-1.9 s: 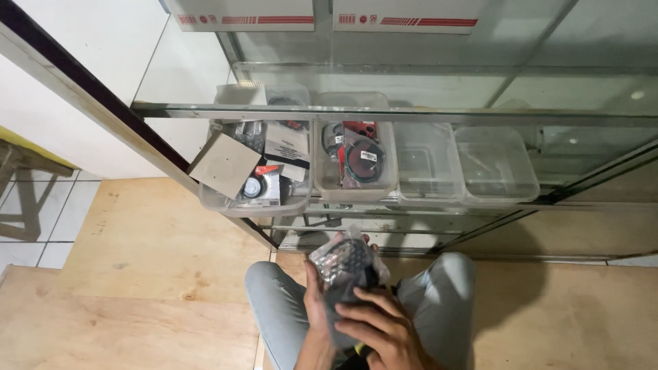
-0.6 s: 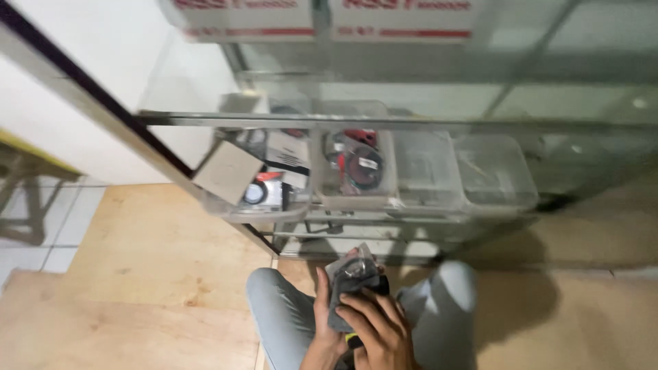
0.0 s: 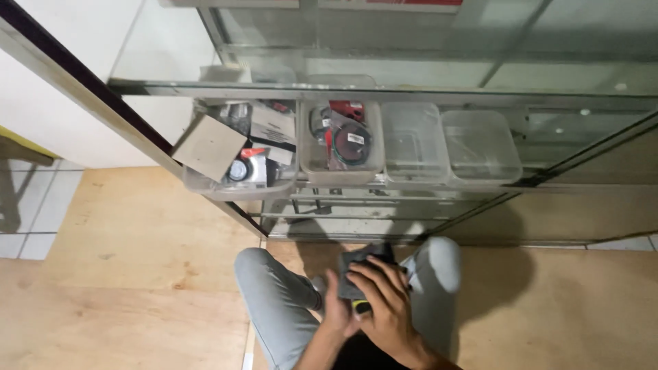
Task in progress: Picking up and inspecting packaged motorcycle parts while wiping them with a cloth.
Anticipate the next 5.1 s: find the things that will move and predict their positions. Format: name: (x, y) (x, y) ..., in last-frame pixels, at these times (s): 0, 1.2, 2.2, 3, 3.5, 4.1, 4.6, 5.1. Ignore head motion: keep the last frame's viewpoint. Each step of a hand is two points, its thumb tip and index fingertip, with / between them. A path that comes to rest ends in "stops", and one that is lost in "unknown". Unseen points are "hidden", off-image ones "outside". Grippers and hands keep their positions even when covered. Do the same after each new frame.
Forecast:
round black perforated part in clear plastic bag: (360, 269) (366, 284) (363, 271) (368, 272) (374, 267) (372, 276) (369, 276) (365, 281)
dark gray and yellow cloth: (364, 275) (380, 280) (370, 308) (402, 294) (389, 290) (382, 291) (380, 282) (378, 282)
left hand: (327, 273)/(361, 265) (339, 264)/(372, 261) (331, 259)/(361, 242) (337, 258)/(367, 240) (340, 253)/(377, 241) (343, 258)/(381, 250) (341, 258)/(374, 251) (347, 261)/(378, 257)
right hand: (351, 303)/(350, 275) (392, 305)/(372, 275) (380, 327)/(360, 317) (413, 296)/(401, 291) (381, 310)/(379, 302) (376, 310)/(370, 303) (374, 295)/(368, 293) (373, 294)/(364, 292)

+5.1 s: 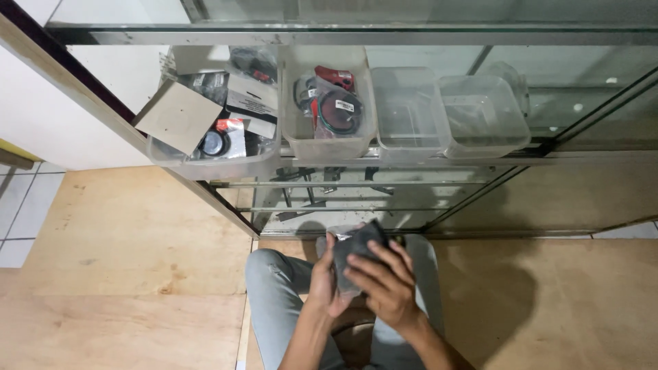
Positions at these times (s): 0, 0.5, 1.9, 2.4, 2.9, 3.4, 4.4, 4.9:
round black perforated part in clear plastic bag: (347, 257) (349, 253) (333, 239) (338, 243) (338, 251) (342, 253) (350, 260) (345, 264)
dark gray and yellow cloth: (362, 257) (359, 254) (389, 261) (389, 271) (394, 283) (381, 301) (379, 282) (378, 278)
left hand: (326, 237)/(361, 230) (328, 234)/(357, 234) (303, 242)/(307, 206) (308, 245)/(319, 210) (310, 250)/(321, 216) (310, 251)/(324, 216) (312, 255)/(345, 229) (303, 258)/(343, 232)
right hand: (357, 271)/(348, 269) (357, 273)/(345, 268) (384, 275)/(390, 254) (394, 287)/(386, 267) (405, 317)/(387, 285) (384, 322)/(373, 296) (390, 307)/(376, 278) (385, 293)/(369, 273)

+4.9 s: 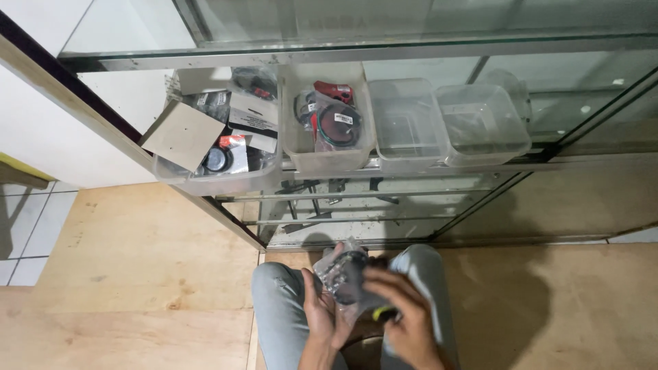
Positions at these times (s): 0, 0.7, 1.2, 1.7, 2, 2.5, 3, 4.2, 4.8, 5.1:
round black perforated part in clear plastic bag: (342, 276) (352, 273) (352, 274) (347, 275) (346, 279) (334, 275) (333, 275) (348, 295) (347, 283) (338, 281)
dark gray and yellow cloth: (374, 290) (360, 277) (362, 280) (358, 290) (366, 322) (365, 330) (377, 328) (398, 276) (358, 298) (364, 335)
left hand: (301, 271)/(340, 245) (316, 275)/(352, 255) (314, 276)/(351, 255) (302, 271)/(349, 249) (302, 267)/(353, 262) (327, 274)/(340, 250) (325, 276)/(331, 254) (318, 279)/(350, 268) (305, 273)/(357, 258) (294, 270)/(340, 249)
right hand: (382, 306)/(365, 285) (375, 307)/(351, 281) (374, 309)/(351, 284) (377, 319)/(345, 298) (401, 344)/(358, 327) (392, 363)/(361, 342) (398, 350)/(381, 312) (407, 282)/(406, 255) (369, 317)/(364, 281) (376, 340)/(366, 307)

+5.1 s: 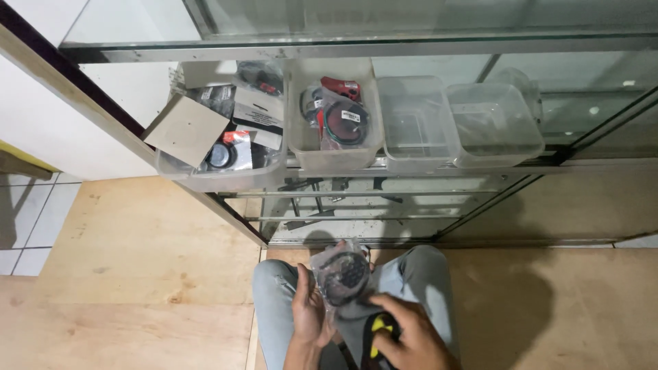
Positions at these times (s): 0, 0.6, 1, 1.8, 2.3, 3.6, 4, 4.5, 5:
round black perforated part in clear plastic bag: (342, 276) (329, 270) (324, 283) (339, 282) (341, 286) (346, 295) (339, 290) (324, 278) (344, 285)
dark gray and yellow cloth: (367, 331) (367, 309) (367, 299) (350, 314) (355, 299) (392, 271) (387, 269) (382, 292) (372, 277)
left hand: (298, 264)/(344, 244) (307, 269)/(323, 244) (299, 282)/(325, 252) (312, 287)/(342, 274) (321, 294)/(344, 282) (356, 316)/(349, 266) (331, 290)/(337, 262) (282, 276)/(311, 243) (295, 283)/(343, 253)
right hand: (380, 336)/(370, 302) (369, 330)/(364, 302) (372, 315)/(350, 309) (345, 348)/(335, 341) (353, 320)/(340, 318) (404, 288)/(386, 268) (399, 287)/(383, 262) (389, 309)/(374, 286) (388, 304)/(362, 268)

